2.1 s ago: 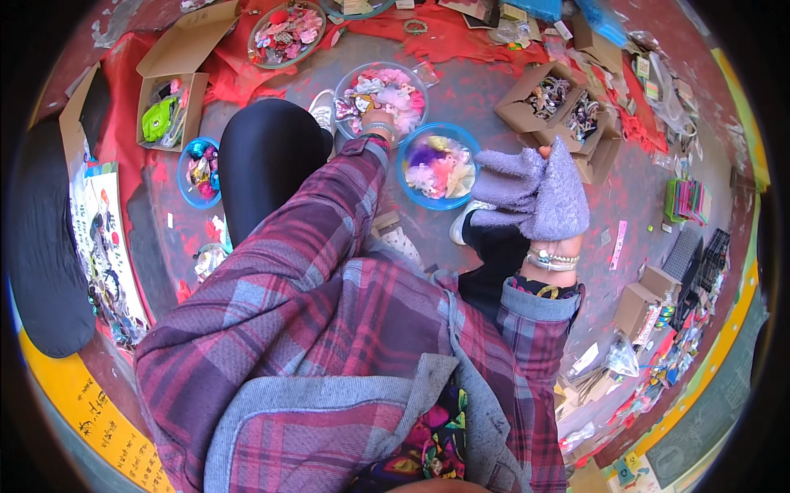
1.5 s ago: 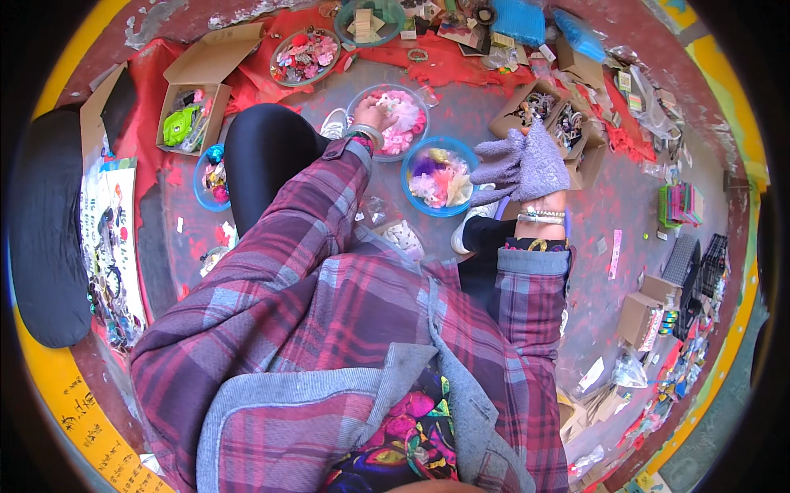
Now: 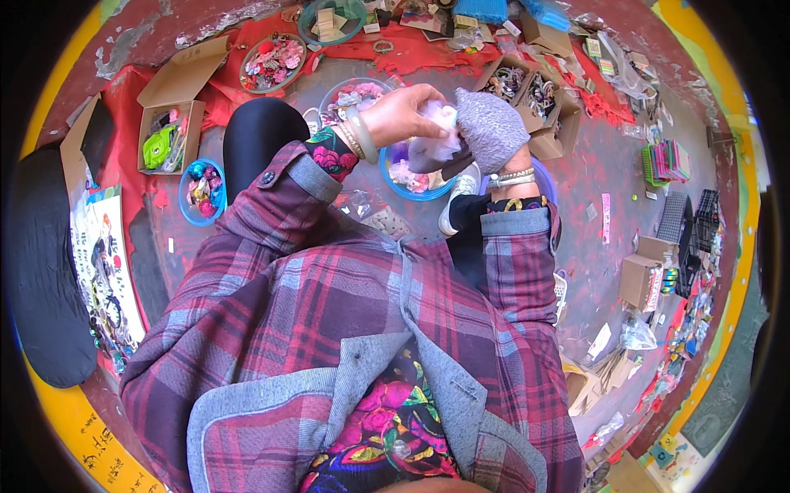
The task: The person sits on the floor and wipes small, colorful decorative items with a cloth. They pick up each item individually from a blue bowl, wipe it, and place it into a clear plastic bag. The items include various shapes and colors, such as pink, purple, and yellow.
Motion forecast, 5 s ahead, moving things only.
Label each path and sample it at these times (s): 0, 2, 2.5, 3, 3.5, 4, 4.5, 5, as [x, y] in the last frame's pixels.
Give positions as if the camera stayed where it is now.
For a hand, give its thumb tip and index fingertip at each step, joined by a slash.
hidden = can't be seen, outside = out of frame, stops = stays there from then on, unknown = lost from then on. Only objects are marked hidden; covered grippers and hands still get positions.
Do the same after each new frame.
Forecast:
purple cloth: [484, 131] [504, 126] [547, 146] [552, 150] [538, 148] [525, 140] [517, 125] [519, 156]
lilac tulle hair ornament: [437, 120] [452, 109] [409, 133] [426, 143] stops
small clear plastic bag: [395, 83] [395, 83] [395, 83] [395, 83] [395, 83] [395, 83] [395, 83] [407, 71]
left hand: [439, 127]/[442, 110] [417, 102]/[427, 93] [399, 135]/[399, 132] [413, 137]/[412, 127] [411, 169]/[420, 155] [419, 159]/[422, 156] [370, 85]/[372, 81] [390, 88]/[388, 84]
right hand: [463, 124]/[461, 103] [487, 99]/[498, 80] [581, 122]/[559, 109] [583, 129]/[562, 117] [576, 128]/[547, 120] [565, 122]/[545, 112] [552, 96]/[510, 92] [516, 152]/[533, 145]

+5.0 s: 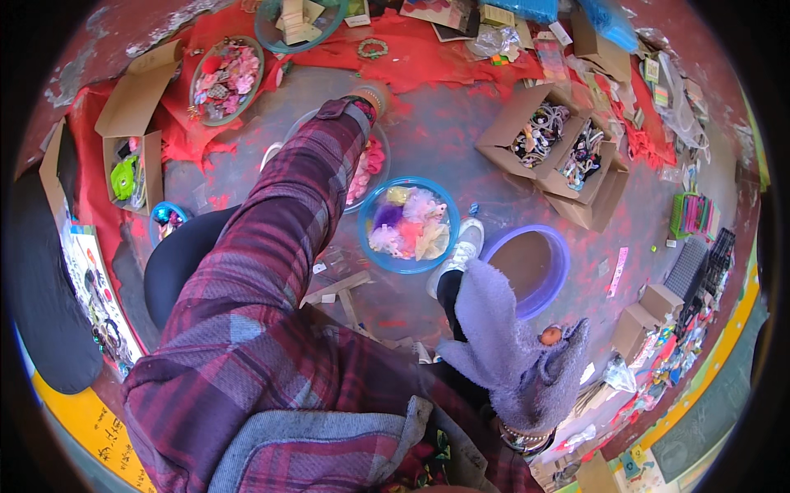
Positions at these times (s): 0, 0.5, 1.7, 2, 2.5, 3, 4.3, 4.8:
purple cloth: [518, 351] [521, 370] [471, 389] [467, 389] [479, 347] [493, 355] [498, 332] [458, 350]
small clear plastic bag: [403, 99] [422, 82] [320, 100] stops
white bear ornament with tulle skirt: hidden hidden hidden hidden [357, 142] [391, 219] [388, 347] [375, 349]
left hand: [384, 104]/[384, 96] [413, 64]/[408, 67] [365, 153]/[357, 122] [362, 161]/[354, 131] [362, 152]/[356, 143] [381, 215]/[394, 193] [375, 346]/[392, 325] [377, 360]/[386, 347]
right hand: [517, 345]/[546, 331] [527, 358]/[522, 331] [494, 372]/[481, 331] [485, 369]/[472, 335] [511, 315]/[474, 297] [553, 341]/[514, 321] [467, 316]/[467, 283] [411, 338]/[404, 320]

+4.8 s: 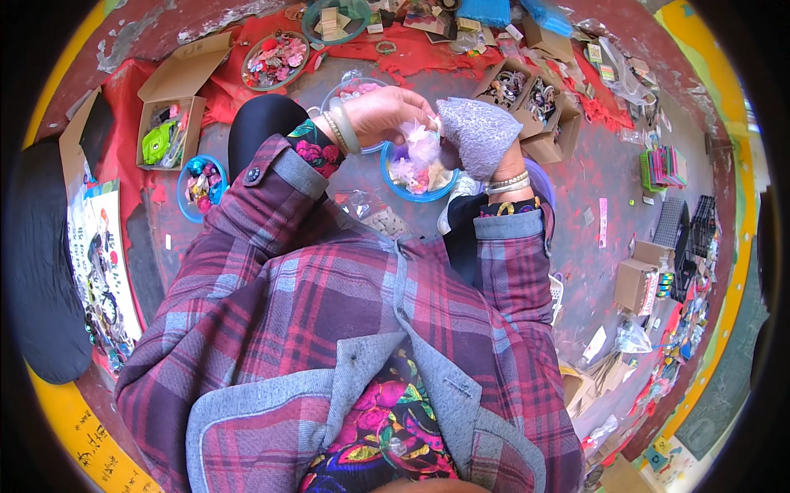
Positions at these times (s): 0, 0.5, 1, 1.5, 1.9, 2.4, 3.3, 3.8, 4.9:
purple cloth: [479, 132] [510, 125] [525, 118] [503, 122] [496, 124] [533, 144] [555, 141] [546, 132] [535, 143]
white bear ornament with tulle skirt: [425, 137] [429, 113] [435, 94] [445, 97] [441, 88] [403, 135] hidden hidden hidden
left hand: [430, 124]/[434, 126] [422, 97]/[429, 97] [422, 99]/[437, 77] [433, 107]/[440, 103] [429, 94]/[436, 94] [399, 140]/[394, 134] [412, 169]/[417, 158] [415, 158]/[413, 159] [381, 85]/[382, 86]
right hand: [447, 134]/[442, 108] [509, 100]/[512, 80] [553, 108]/[539, 94] [514, 96]/[499, 81] [511, 98]/[494, 89] [566, 128]/[552, 114] [596, 134]/[574, 110] [582, 135]/[565, 116] [565, 135]/[552, 117]

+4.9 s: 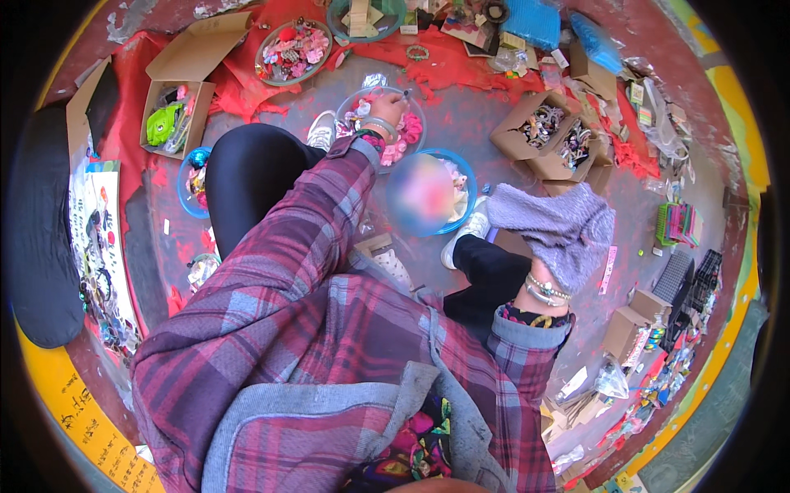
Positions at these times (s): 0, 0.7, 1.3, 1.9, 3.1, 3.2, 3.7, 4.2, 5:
purple cloth: [562, 226] [539, 234] [540, 229] [542, 224] [537, 218] [541, 216] [546, 210] [559, 244] [526, 220]
fuzzy blue hair tie: [406, 96] [501, 207] [501, 196] [504, 204] [511, 175] [512, 179] [499, 172] [441, 180] [429, 182]
left hand: [404, 101]/[405, 101] [492, 192]/[503, 189] [496, 170]/[501, 178] [504, 180]/[508, 191] [499, 169]/[512, 174] [503, 190]/[513, 187] [489, 177]/[494, 174] [439, 187]/[433, 180] [357, 131]/[351, 130]
right hand: [597, 225]/[588, 201] [514, 205]/[519, 182] [530, 193]/[523, 180] [513, 195]/[511, 188] [509, 193]/[527, 174] [515, 192]/[534, 177] [518, 189]/[533, 175] [587, 227]/[563, 214] [557, 206]/[533, 169]

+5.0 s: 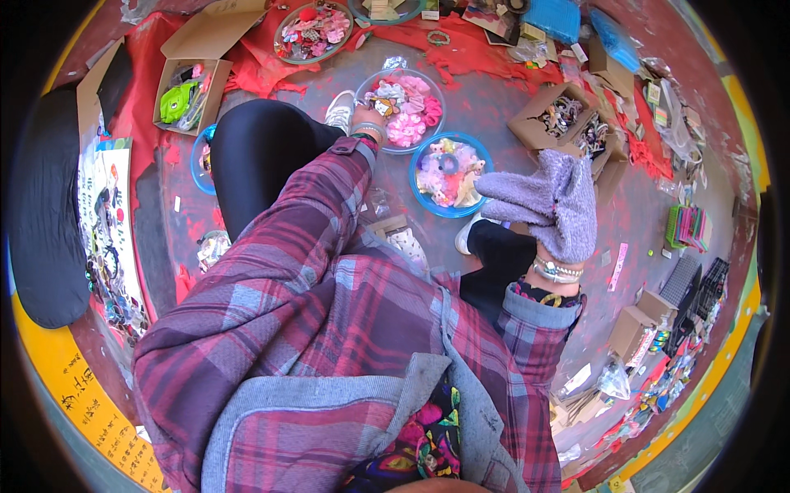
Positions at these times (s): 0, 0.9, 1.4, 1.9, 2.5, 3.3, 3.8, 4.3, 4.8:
purple cloth: [552, 201] [553, 201] [567, 204] [577, 206] [571, 212] [556, 199] [547, 192] [556, 198] [569, 205]
cartoon girl hair clip: [384, 106] [401, 85] [506, 133] [462, 142] [455, 188] [455, 188] hidden hidden hidden
pale pink satin scrunchie: hidden hidden hidden hidden hidden hidden hidden [425, 77] [523, 145]
left hand: [377, 111]/[370, 110] [400, 85]/[398, 79] [488, 123]/[505, 114] [450, 139]/[454, 134] [398, 168]/[398, 162] [375, 114]/[373, 113] [381, 128]/[379, 122] [412, 78]/[416, 71] [497, 128]/[515, 127]
right hand: [583, 187]/[559, 151] [567, 189]/[550, 149] [579, 170]/[571, 180] [608, 183]/[587, 184] [602, 189]/[584, 190] [576, 190]/[561, 167] [564, 167]/[534, 158] [582, 179]/[557, 174] [598, 177]/[573, 181]

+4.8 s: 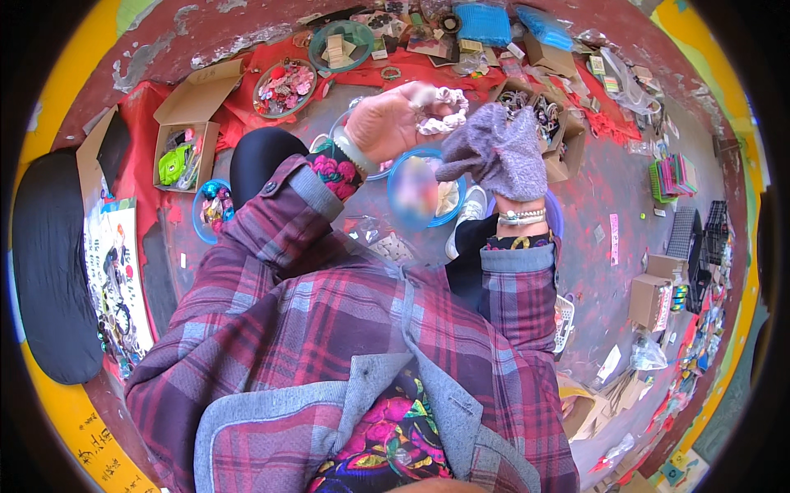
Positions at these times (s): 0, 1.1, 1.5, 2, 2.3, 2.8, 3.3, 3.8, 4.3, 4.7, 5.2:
purple cloth: [504, 149] [512, 149] [488, 144] [500, 142] [513, 150] [473, 142] [522, 153] [540, 164] [545, 167] [540, 156] [551, 172]
pale pink satin scrunchie: [441, 110] [470, 142] [455, 128] [467, 160] [453, 125] [444, 120] [438, 131] [441, 170] [435, 174] stops
left hand: [415, 103]/[431, 99] [452, 137]/[459, 142] [466, 148]/[476, 132] [463, 142]/[476, 154] [435, 113]/[451, 110] [453, 133]/[465, 116] [430, 126]/[441, 121] [435, 161]/[440, 161] [415, 175]/[413, 175] [391, 148]/[389, 150] [400, 141]/[391, 134]
right hand: [518, 117]/[499, 128] [500, 114]/[496, 118] [469, 125]/[465, 113] [480, 124]/[487, 106] [533, 118]/[517, 123] [459, 121]/[464, 106] [568, 138]/[554, 131] [584, 151]/[569, 139] [583, 156]/[571, 140] [596, 163]/[576, 135] [590, 180]/[571, 155]

